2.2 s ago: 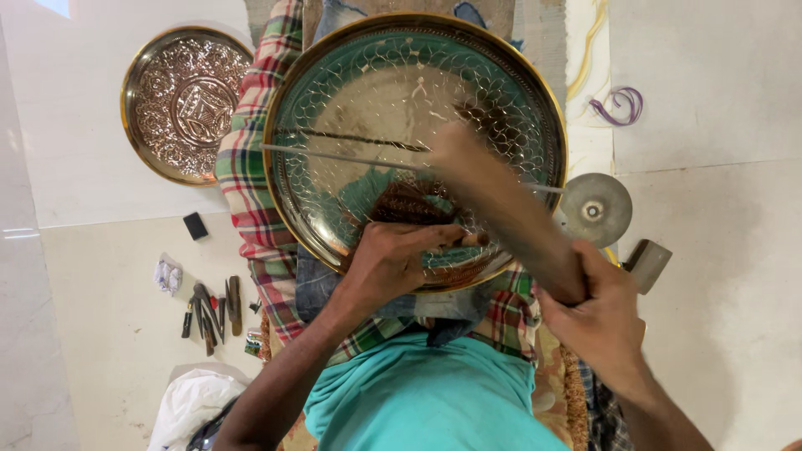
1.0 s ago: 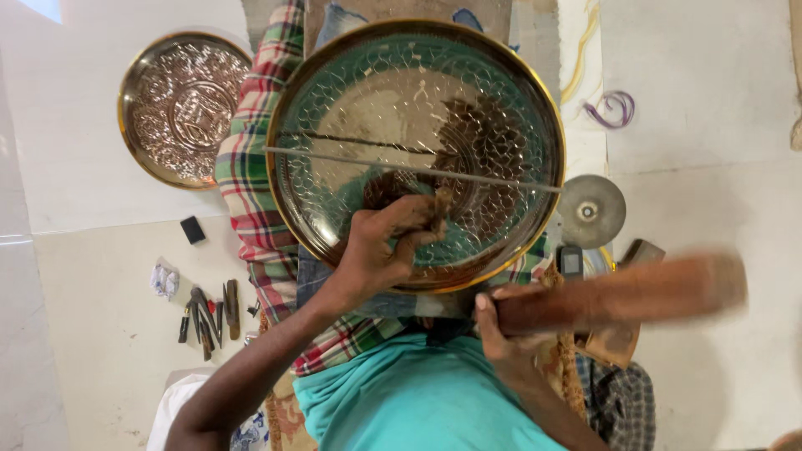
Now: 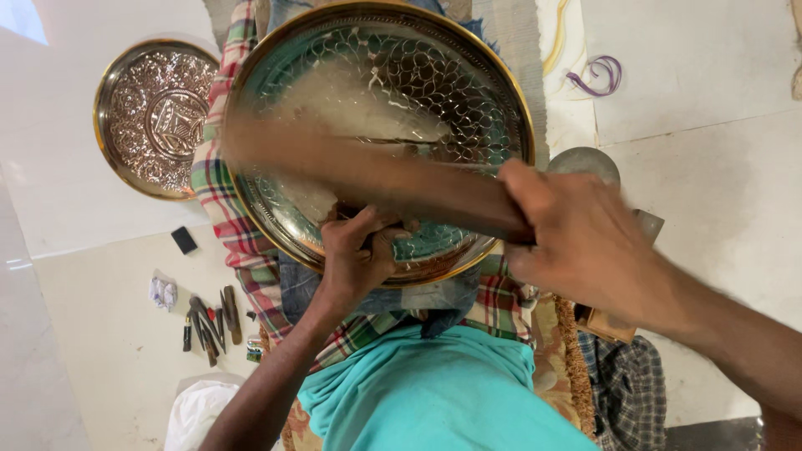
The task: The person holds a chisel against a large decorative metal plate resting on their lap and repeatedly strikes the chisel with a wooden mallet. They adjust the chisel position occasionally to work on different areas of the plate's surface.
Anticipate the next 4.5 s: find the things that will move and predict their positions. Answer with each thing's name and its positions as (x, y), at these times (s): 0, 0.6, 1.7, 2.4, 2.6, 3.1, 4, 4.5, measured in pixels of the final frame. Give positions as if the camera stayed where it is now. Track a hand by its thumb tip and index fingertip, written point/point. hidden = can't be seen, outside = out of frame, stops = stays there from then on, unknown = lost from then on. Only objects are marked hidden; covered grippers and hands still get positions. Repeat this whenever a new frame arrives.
wooden stick mallet: (382, 182) (370, 182) (378, 120) (384, 174) (385, 139) (371, 169) (365, 175) (394, 152)
small metal chisel: (409, 227) (399, 226) (404, 215) (394, 221) (402, 215) (388, 218) (388, 217) (403, 203)
left hand: (391, 221)/(406, 210) (379, 225)/(400, 214) (383, 222)/(402, 208) (364, 230)/(396, 200) (370, 225)/(397, 206) (367, 215)/(385, 204) (364, 215)/(388, 200) (368, 223)/(397, 189)
right hand: (515, 249)/(518, 203) (509, 241)/(498, 197) (486, 235)/(493, 208) (489, 255)/(488, 216) (488, 252)/(490, 223) (488, 248)/(491, 213) (489, 230)/(498, 200) (491, 246)/(499, 220)

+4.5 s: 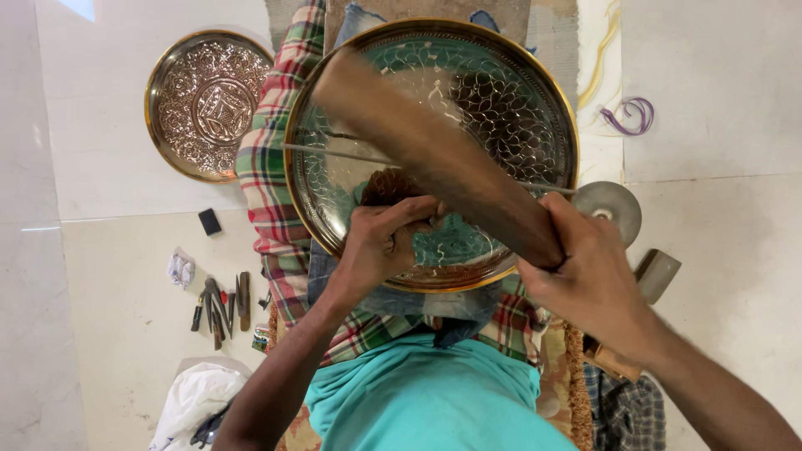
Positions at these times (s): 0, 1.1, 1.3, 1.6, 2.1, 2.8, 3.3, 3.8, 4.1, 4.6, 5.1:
wooden stick mallet: (441, 163) (498, 183) (517, 181) (508, 204) (504, 215) (504, 213) (439, 186) (404, 189) (397, 172) (408, 167) (373, 140)
small metal chisel: (440, 213) (461, 216) (465, 216) (467, 219) (464, 223) (464, 226) (419, 223) (410, 227) (411, 227) stops
left hand: (401, 228)/(437, 199) (412, 231)/(453, 201) (412, 229)/(455, 200) (415, 233)/(454, 203) (414, 234)/(463, 205) (411, 231)/(456, 209) (386, 229)/(425, 203) (379, 230)/(412, 213) (382, 231)/(415, 209) (395, 220)/(414, 210) (383, 220)/(409, 204)
right hand: (526, 265)/(535, 241) (542, 274)/(555, 252) (539, 272)/(554, 251) (542, 292)/(559, 272) (529, 302)/(548, 274) (533, 301)/(552, 284) (493, 290)/(509, 253) (507, 270)/(520, 230) (499, 272)/(507, 235) (494, 264)/(495, 227) (492, 254)/(507, 214)

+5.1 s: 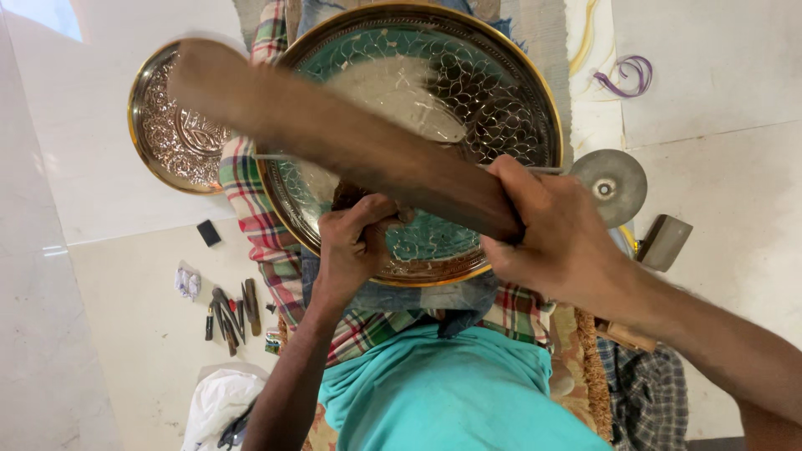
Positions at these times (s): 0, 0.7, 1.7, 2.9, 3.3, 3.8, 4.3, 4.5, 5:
wooden stick mallet: (348, 140) (379, 182) (508, 103) (462, 145) (501, 137) (415, 177) (410, 199) (409, 198) (392, 171)
small metal chisel: (403, 214) (395, 220) (428, 199) (441, 202) (423, 189) (428, 226) (417, 235) (419, 234) (423, 228)
left hand: (375, 216)/(398, 198) (381, 215)/(401, 199) (379, 224)/(411, 190) (390, 227)/(427, 193) (432, 220)/(425, 186) (413, 221)/(433, 204) (414, 223)/(425, 217) stops
right hand: (483, 244)/(494, 201) (507, 246)/(505, 197) (497, 221)/(514, 183) (511, 251)/(531, 227) (506, 265)/(523, 238) (540, 259)/(529, 194) (558, 250)/(560, 205) (559, 244)/(551, 204) (543, 247)/(542, 195)

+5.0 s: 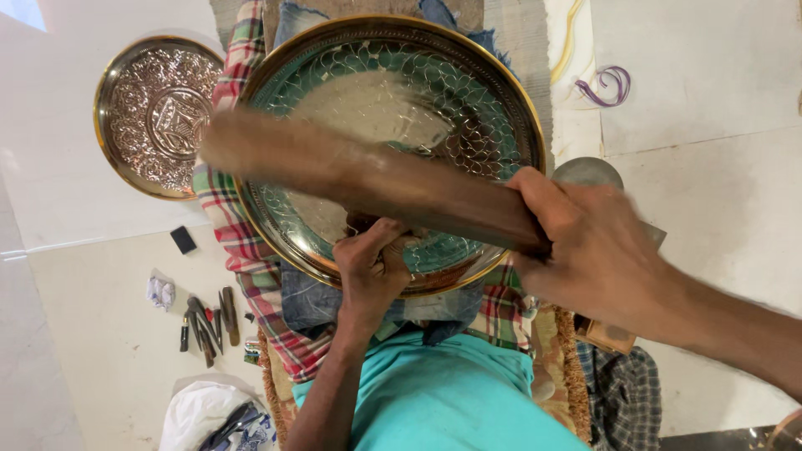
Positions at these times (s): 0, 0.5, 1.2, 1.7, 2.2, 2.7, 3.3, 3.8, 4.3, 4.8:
wooden stick mallet: (376, 179) (385, 202) (687, 99) (694, 136) (674, 151) (450, 238) (444, 225) (512, 176) (511, 180) (450, 232)
small metal chisel: (407, 236) (401, 239) (244, 238) (244, 197) (408, 241) (414, 260) (416, 254) (422, 252) (426, 252) (419, 261)
large engraved brass plate: (391, 155) (391, 155) (391, 152) (394, 153) (412, 150) (390, 154) stops
left hand: (398, 230)/(407, 223) (395, 231)/(409, 222) (281, 228)/(260, 223) (289, 191)/(259, 185) (402, 272)/(407, 238) (391, 273)/(418, 243) (387, 274)/(411, 253) (387, 276)/(414, 244) stops
right hand: (526, 256)/(526, 204) (535, 257)/(529, 223) (547, 200)/(568, 195) (550, 225)/(585, 209) (580, 216)/(597, 214) (509, 305)/(518, 271) (525, 300)/(531, 268) (527, 296)/(546, 270) (511, 285)/(527, 257) (514, 297)/(527, 264)

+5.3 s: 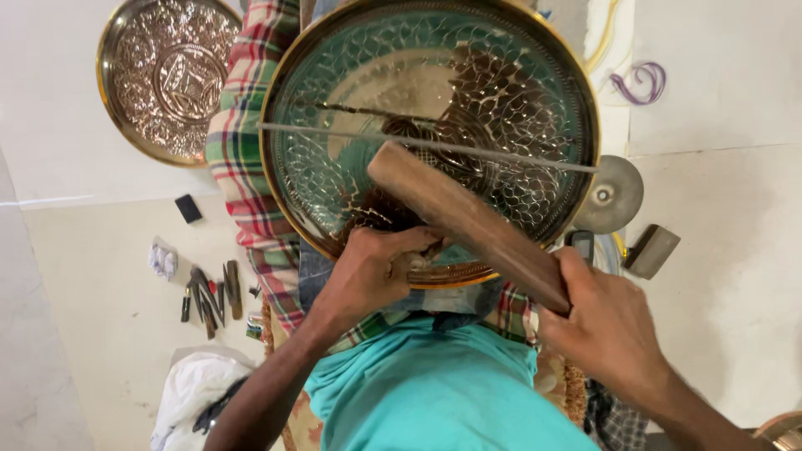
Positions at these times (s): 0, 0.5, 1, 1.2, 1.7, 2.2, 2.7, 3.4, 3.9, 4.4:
wooden stick mallet: (471, 228) (462, 290) (610, 265) (663, 260) (642, 239) (652, 241) (639, 233) (474, 219) (515, 137) (596, 105)
small metal chisel: (435, 248) (413, 218) (439, 234) (441, 234) (438, 237) (438, 239) (441, 241) (430, 235) (435, 267) hidden
left hand: (399, 261)/(442, 228) (395, 264)/(413, 225) (407, 252)/(434, 230) (403, 253)/(433, 228) (401, 255)/(430, 228) (412, 262)/(430, 235) (404, 252)/(435, 230) (389, 253)/(425, 226) (421, 289)/(455, 273) outside
right hand: (542, 304)/(557, 266) (487, 340)/(500, 310) (572, 292)/(597, 289) (599, 273)/(618, 281) (592, 260)/(603, 274) (600, 270)/(607, 282) (564, 318)/(587, 305) (542, 296)/(550, 267) (561, 262)/(576, 240) (544, 228)/(561, 199)

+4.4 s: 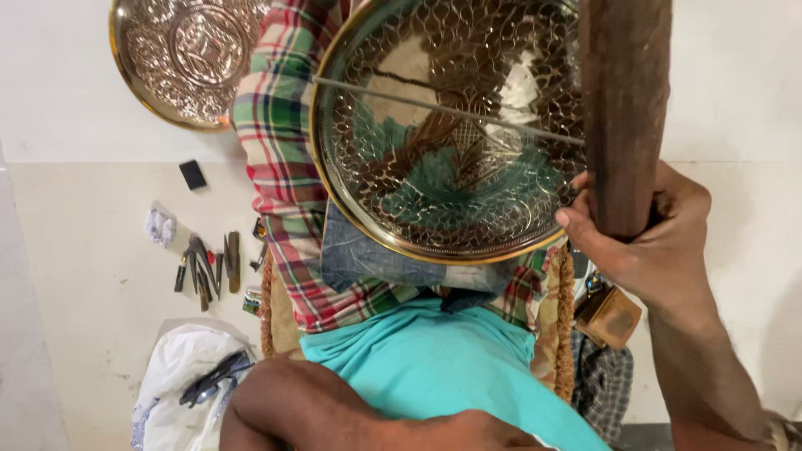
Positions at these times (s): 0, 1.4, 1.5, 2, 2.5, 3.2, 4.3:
wooden stick mallet: (624, 100) (451, 180) (463, 146) (432, 186) (457, 124) (499, 111) (472, 205)
left hand: outside (407, 226)/(437, 197) (407, 228)/(436, 198) (400, 229)/(425, 206) (405, 232)/(429, 204) (413, 237)/(435, 207) (400, 232)/(440, 204)
right hand: (563, 214)/(581, 188) (505, 258)/(520, 224) (507, 248)/(523, 214) (523, 251)/(527, 210) (527, 243)/(538, 216) (516, 245)/(531, 212) (531, 277)/(543, 240)

